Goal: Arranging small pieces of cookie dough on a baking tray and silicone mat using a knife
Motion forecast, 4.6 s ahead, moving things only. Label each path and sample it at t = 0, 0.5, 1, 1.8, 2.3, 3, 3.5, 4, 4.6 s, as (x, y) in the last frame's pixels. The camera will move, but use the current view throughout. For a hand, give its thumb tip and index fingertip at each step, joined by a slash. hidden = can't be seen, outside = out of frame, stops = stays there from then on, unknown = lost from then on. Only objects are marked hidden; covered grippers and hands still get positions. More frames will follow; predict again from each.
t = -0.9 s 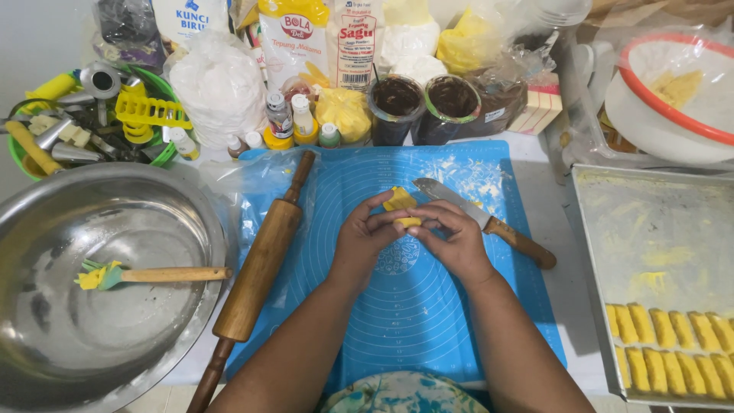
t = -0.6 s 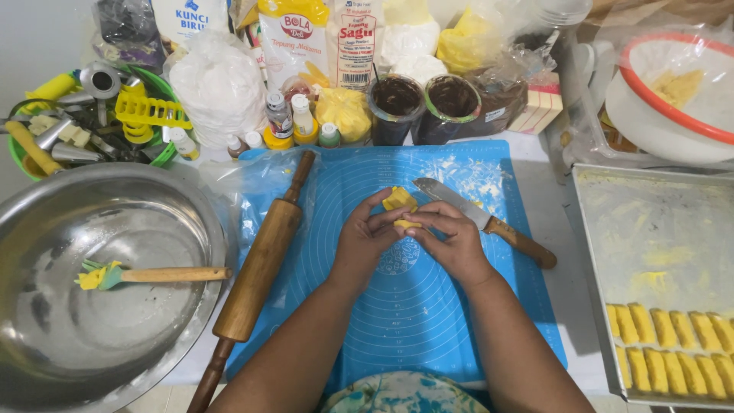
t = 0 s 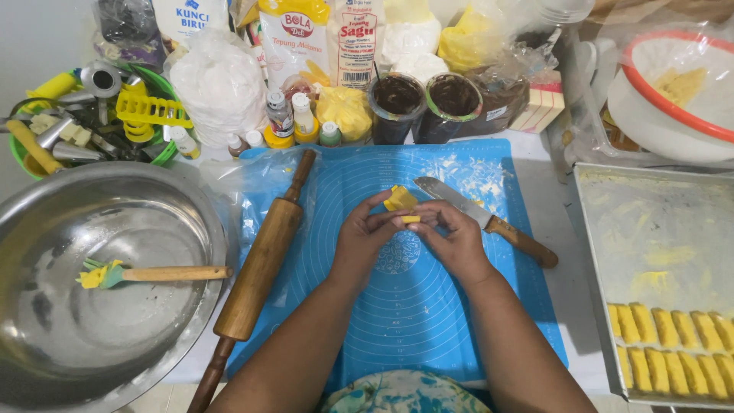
small yellow cookie dough stick: (411, 219) (409, 221) (409, 222) (439, 258) (472, 296) outside outside stops
left hand: (400, 221)/(389, 191) (402, 223)/(392, 196) (403, 225)/(394, 198) (394, 216)/(393, 197) (398, 217)/(399, 198) stops
right hand: (409, 228)/(412, 205) (408, 227)/(408, 211) (406, 227)/(405, 212) (406, 232)/(402, 224) (470, 310)/(468, 279) outside outside outside outside

